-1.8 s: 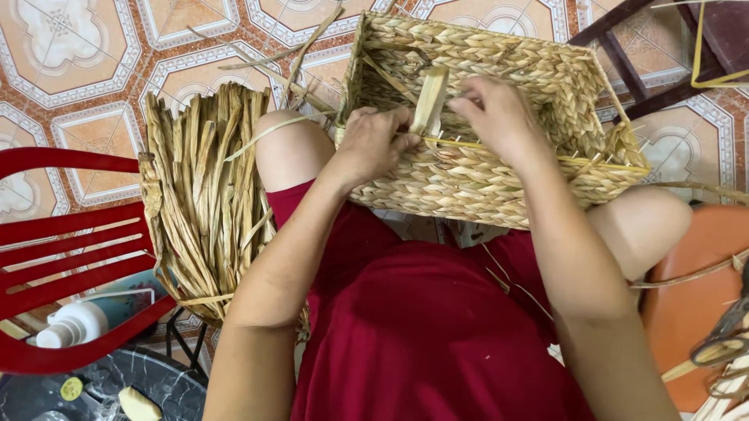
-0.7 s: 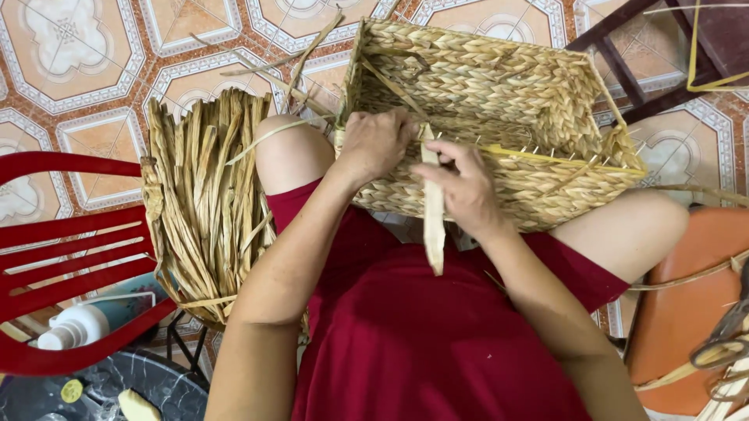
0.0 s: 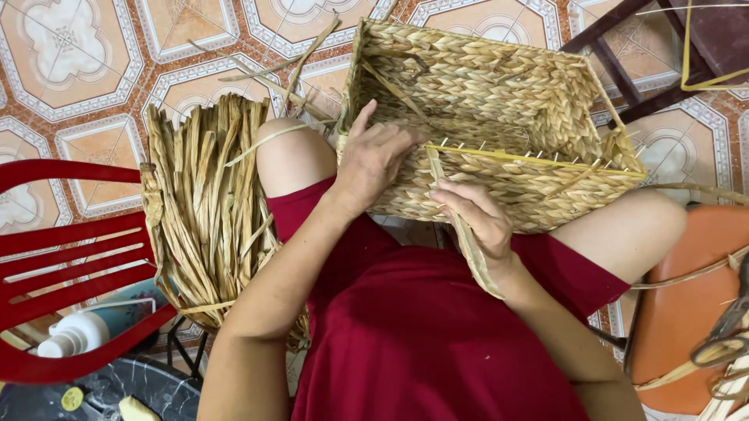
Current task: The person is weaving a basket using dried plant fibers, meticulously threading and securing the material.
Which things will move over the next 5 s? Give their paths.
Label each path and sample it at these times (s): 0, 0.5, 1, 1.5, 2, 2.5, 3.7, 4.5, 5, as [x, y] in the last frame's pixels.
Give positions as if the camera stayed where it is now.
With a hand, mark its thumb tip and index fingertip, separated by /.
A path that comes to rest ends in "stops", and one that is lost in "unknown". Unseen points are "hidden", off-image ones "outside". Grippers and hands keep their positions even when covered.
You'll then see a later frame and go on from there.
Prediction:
pale flat fiber strip: [463, 228] [452, 121] [455, 70] [450, 79] [443, 83] [437, 100] [490, 184] [455, 59] [467, 75]
left hand: [410, 147]/[423, 134] [422, 143]/[416, 143] [423, 151]/[416, 135] [422, 154]/[419, 136] [420, 151]/[411, 125] [424, 137]/[416, 131] [426, 135]/[425, 131] [426, 123]/[421, 134] [436, 143]/[436, 135]
right hand: [440, 207]/[436, 192] [460, 111]/[454, 103] [470, 53]/[454, 33] [452, 71]/[443, 74] [444, 72]/[434, 79] [437, 109]/[437, 117] [475, 185]/[466, 183] [460, 35]/outside [481, 74]/[469, 68]

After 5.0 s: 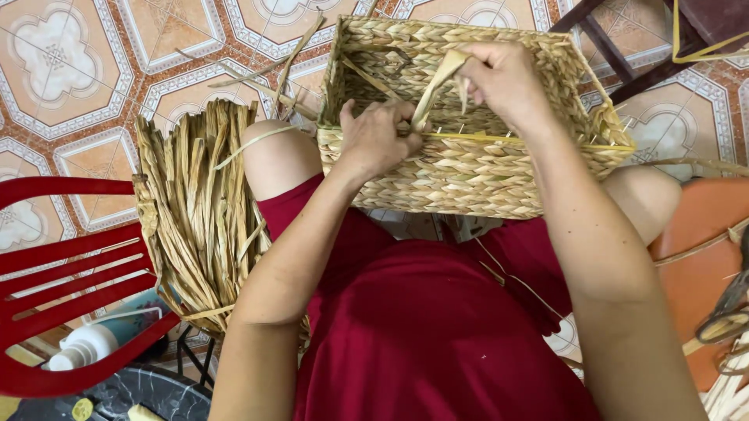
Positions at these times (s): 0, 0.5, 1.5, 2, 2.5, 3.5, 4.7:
pale flat fiber strip: [448, 67] [440, 88] [435, 99] [436, 172] [453, 152] [441, 95] [427, 109]
left hand: [421, 138]/[422, 130] [425, 145]/[417, 128] [412, 121]/[410, 128] [414, 124]/[408, 127] [412, 144]/[414, 137] [424, 143]/[416, 132] [423, 133]/[415, 126]
right hand: [462, 64]/[450, 60] [445, 85]/[436, 80] [431, 153]/[433, 141] [472, 183]/[468, 174] [475, 162]/[466, 166] [450, 79]/[440, 66] [430, 108]/[429, 115]

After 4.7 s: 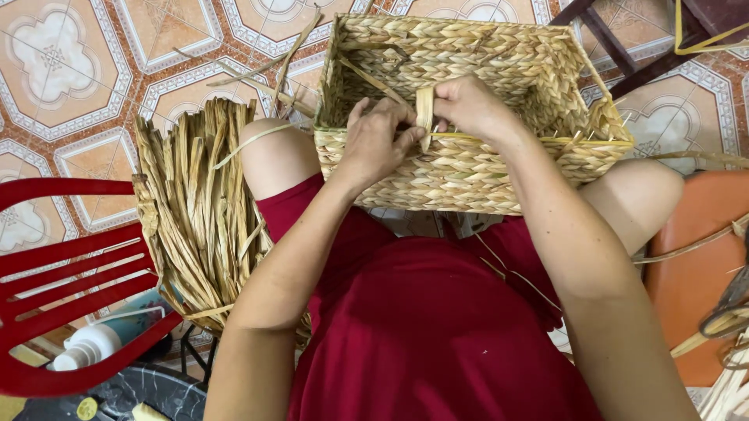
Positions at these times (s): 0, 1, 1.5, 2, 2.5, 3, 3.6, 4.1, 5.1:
pale flat fiber strip: [425, 108] [450, 166] [447, 156] [438, 74] [452, 103] [440, 112] [436, 116] [440, 119] [450, 159]
left hand: [421, 132]/[413, 126] [418, 140]/[418, 130] [414, 152]/[430, 134] [432, 116]/[426, 135] [443, 146]/[433, 131] [437, 149]/[422, 119] [437, 149]/[420, 119] [430, 134]/[423, 131] [430, 127]/[423, 131]
right hand: [429, 107]/[427, 114] [458, 170]/[449, 150] [463, 172]/[456, 172] [444, 61]/[449, 23] [471, 88]/[458, 81] [447, 120]/[442, 108] [441, 131]/[436, 122] [448, 131]/[451, 135] [456, 162]/[449, 148]

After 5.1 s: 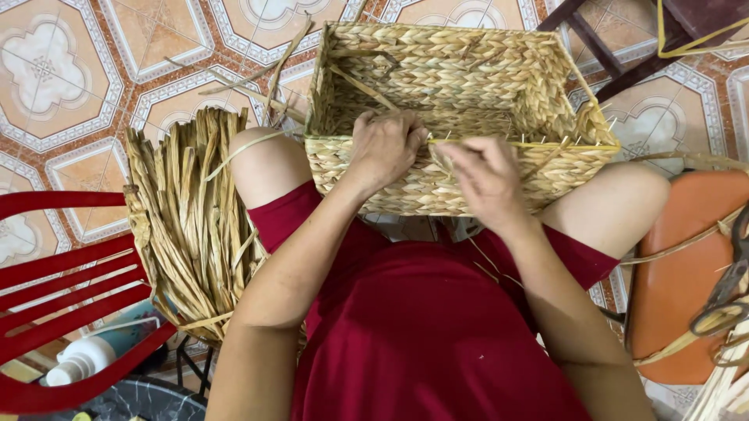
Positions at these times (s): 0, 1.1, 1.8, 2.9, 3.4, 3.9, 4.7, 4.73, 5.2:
pale flat fiber strip: [442, 159] [435, 96] [435, 123] [440, 135] [452, 154] [449, 147] [443, 116] stops
left hand: [422, 128]/[415, 132] [429, 133]/[421, 135] [437, 154]/[421, 139] [429, 128]/[422, 137] [429, 133]/[426, 133] [416, 142]/[430, 134] [443, 121]/[438, 129] [442, 120]/[439, 126] [451, 143]/[436, 140]
right hand: [448, 163]/[441, 149] [450, 84]/[447, 46] [444, 112]/[434, 108] [440, 153]/[447, 147] [471, 164]/[473, 163] [463, 154]/[458, 146] [446, 110]/[439, 101] [446, 110]/[441, 101] [453, 106]/[445, 105]

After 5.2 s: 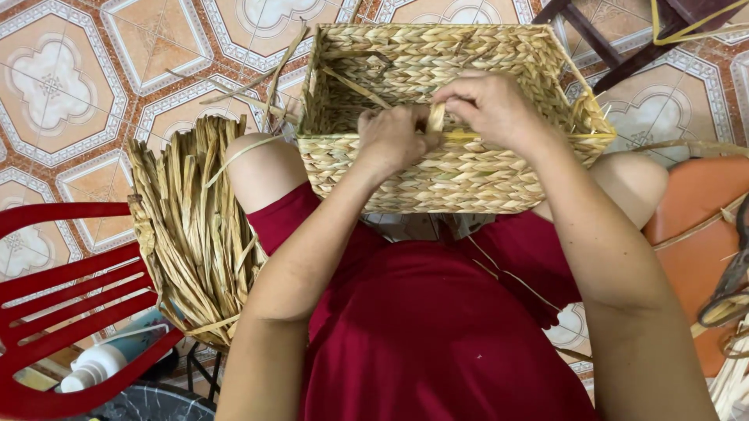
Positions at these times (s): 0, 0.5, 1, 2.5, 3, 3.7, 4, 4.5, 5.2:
woven rectangular basket: [451, 120] [447, 119] [447, 117] [444, 118] [442, 118] [436, 118] [430, 118] [436, 120] [430, 118]
pale flat fiber strip: [435, 117] [433, 128] [434, 125] [447, 123] [443, 124] [451, 127] [452, 126] [446, 128] [417, 123]
left hand: [444, 143]/[429, 141] [440, 148]/[424, 134] [439, 134]/[423, 138] [434, 140]/[428, 138] [433, 142]/[425, 135] [355, 151]/[345, 139] [394, 164]/[378, 138] [330, 135]/[339, 127] [386, 137]/[381, 121]
right hand: [443, 106]/[436, 105] [444, 121]/[439, 116] [445, 130]/[444, 129] [460, 110]/[467, 107] [446, 117]/[446, 116] [460, 109]/[458, 108] [464, 111]/[460, 110] [458, 112]/[455, 109] [424, 104]/[421, 107]

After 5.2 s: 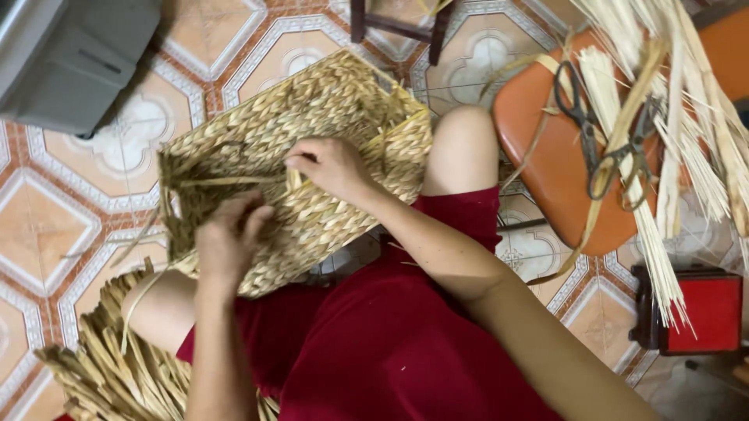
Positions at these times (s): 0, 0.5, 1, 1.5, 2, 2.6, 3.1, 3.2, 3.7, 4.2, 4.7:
woven rectangular basket: [298, 170] [295, 165] [310, 169] [308, 187] [301, 184] [282, 189] stops
pale flat fiber strip: [294, 178] [279, 182] [288, 176] [282, 187] [281, 183] hidden hidden hidden hidden hidden hidden
thin tan fiber strip: [541, 126] [541, 126] [545, 130] [560, 146] [619, 157] [661, 130] [714, 101] stops
long golden fiber strip: [611, 158] [611, 158] [611, 158] [611, 158] [611, 158] [611, 158] [609, 141] [602, 139] [589, 129] [612, 138] [664, 158]
left hand: [262, 205]/[253, 194] [275, 190]/[271, 186] [280, 183]/[272, 186] [279, 193]/[275, 190] [278, 200]/[279, 195] [356, 233]/[361, 224] [351, 231]/[356, 223] [351, 230]/[356, 223] [348, 228]/[352, 223] [365, 238]/[369, 230] [383, 239]/[386, 232]
right hand: [290, 160]/[291, 164] [568, 113]/[569, 104] [534, 141]/[547, 138] [564, 145]/[557, 143] [619, 126]/[606, 113] [636, 120]/[636, 104] [569, 148]/[597, 143] [568, 144]/[590, 144] [632, 142]/[637, 144] [591, 170]/[612, 159] [657, 170]/[651, 147]

